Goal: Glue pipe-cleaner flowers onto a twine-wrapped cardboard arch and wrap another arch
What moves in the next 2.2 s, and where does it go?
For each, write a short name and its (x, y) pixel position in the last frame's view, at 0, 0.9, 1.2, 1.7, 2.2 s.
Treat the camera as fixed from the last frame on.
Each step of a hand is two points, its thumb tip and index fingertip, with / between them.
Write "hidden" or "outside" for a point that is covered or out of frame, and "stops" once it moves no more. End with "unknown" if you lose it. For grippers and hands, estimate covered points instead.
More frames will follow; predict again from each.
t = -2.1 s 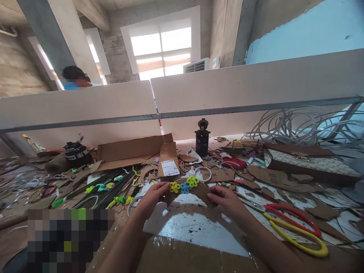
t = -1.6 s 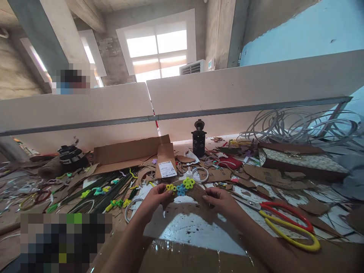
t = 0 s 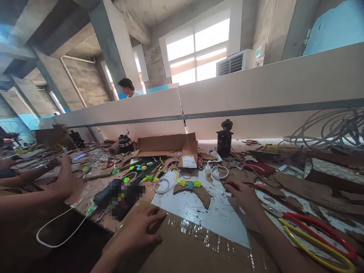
strand of jute twine: hidden hidden hidden (273, 218) outside
left hand: (157, 242)/(166, 214) (180, 170)/(178, 178) unknown
right hand: (226, 184)/(223, 185) (221, 183)/(225, 192) (222, 176)/(221, 185) (319, 239)/(310, 239) outside

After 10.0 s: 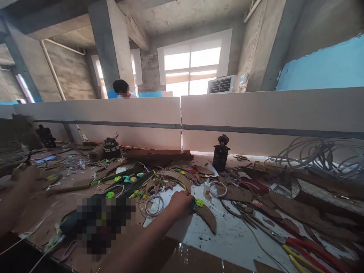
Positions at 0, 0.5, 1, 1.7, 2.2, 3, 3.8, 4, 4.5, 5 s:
cardboard arch with pipe-cleaner flowers: (200, 208) (204, 201) (228, 195) (229, 211) (227, 217) (224, 217) (217, 221) (217, 222) (218, 221) (221, 222)
strand of jute twine: (255, 237) (255, 237) (255, 237) hidden hidden (257, 227) (225, 213) stops
left hand: (193, 213)/(194, 203) (195, 207)/(196, 192) (222, 209)/(223, 203) (227, 217)/(231, 214) (220, 208)/(218, 204) (216, 206)/(211, 207) (215, 213)/(216, 213) (214, 213)/(214, 213) (215, 211)/(214, 212) (217, 212)/(215, 208)

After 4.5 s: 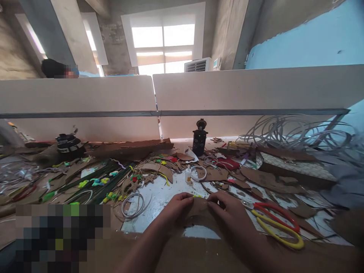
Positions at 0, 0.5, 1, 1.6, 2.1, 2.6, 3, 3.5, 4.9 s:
cardboard arch with pipe-cleaner flowers: (200, 209) (202, 210) (201, 215) (201, 215) (200, 214) (202, 214) (204, 213) (206, 211) (207, 213)
strand of jute twine: (206, 200) (206, 201) (196, 197) (200, 194) (200, 193) (202, 196) (203, 197) (202, 197) (204, 200)
left hand: (196, 200)/(195, 200) (198, 201)/(196, 196) (203, 204)/(201, 201) (201, 201)/(196, 200) (200, 201)/(194, 199) (202, 201)/(195, 200) (202, 203)/(195, 201) (203, 202)/(195, 199) (207, 201)/(201, 203)
right hand: (211, 203)/(209, 205) (214, 200)/(209, 202) (200, 200)/(198, 201) (205, 204)/(205, 206) (208, 203)/(206, 205) (210, 202)/(208, 205) (212, 200)/(208, 200) (207, 207)/(206, 199) (208, 203)/(204, 201)

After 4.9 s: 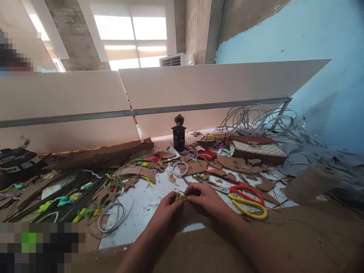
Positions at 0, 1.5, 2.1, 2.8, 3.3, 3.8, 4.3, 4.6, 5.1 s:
strand of jute twine: (184, 197) (184, 196) (183, 194) (179, 188) (179, 188) (181, 197) (181, 205) (180, 205) (179, 203)
left hand: (187, 197)/(183, 200) (185, 199)/(182, 199) (178, 203)/(175, 203) (183, 206)/(180, 208) (192, 204)/(188, 199) (190, 202)/(185, 195) (183, 199)/(179, 201) (182, 201)/(179, 202) (181, 202)/(178, 206)
right hand: (189, 199)/(185, 197) (193, 186)/(189, 187) (196, 189)/(197, 190) (192, 179)/(188, 176) (176, 179)/(171, 169) (323, 220)/(307, 218) (245, 189)/(238, 184) (207, 218)/(204, 222) (202, 178)/(198, 176)

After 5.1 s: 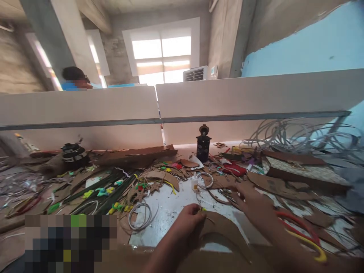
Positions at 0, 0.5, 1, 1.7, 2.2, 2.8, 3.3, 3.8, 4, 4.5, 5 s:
cardboard arch with pipe-cleaner flowers: (218, 225) (212, 224) (215, 225) (214, 224) (215, 226) (213, 227) (212, 226) (214, 221) (213, 217) (213, 223) (213, 220)
strand of jute twine: (208, 214) (209, 210) (211, 210) (212, 210) (211, 211) (211, 213) (209, 211) (205, 208) stops
small glue bottle: (195, 182) (195, 182) (195, 182) (195, 182) (195, 182) (195, 182) (195, 182) (195, 182) (196, 181) (215, 175) (232, 190)
left hand: (211, 213)/(206, 217) (212, 212)/(207, 214) (214, 213)/(209, 214) (212, 211)/(208, 213) (214, 214)/(210, 213) (213, 213)/(210, 215) (212, 213)/(210, 213) (205, 208)/(202, 212) (204, 206)/(203, 209) (204, 206)/(201, 211) (204, 204)/(201, 207)
right hand: (234, 192)/(228, 189) (218, 218)/(217, 220) (222, 212)/(220, 216) (217, 212)/(216, 207) (217, 214)/(214, 212) (216, 215)/(214, 214) (215, 213)/(213, 212) (203, 182)/(200, 180) (197, 184)/(195, 179) (208, 180)/(209, 177) (230, 193)/(227, 189)

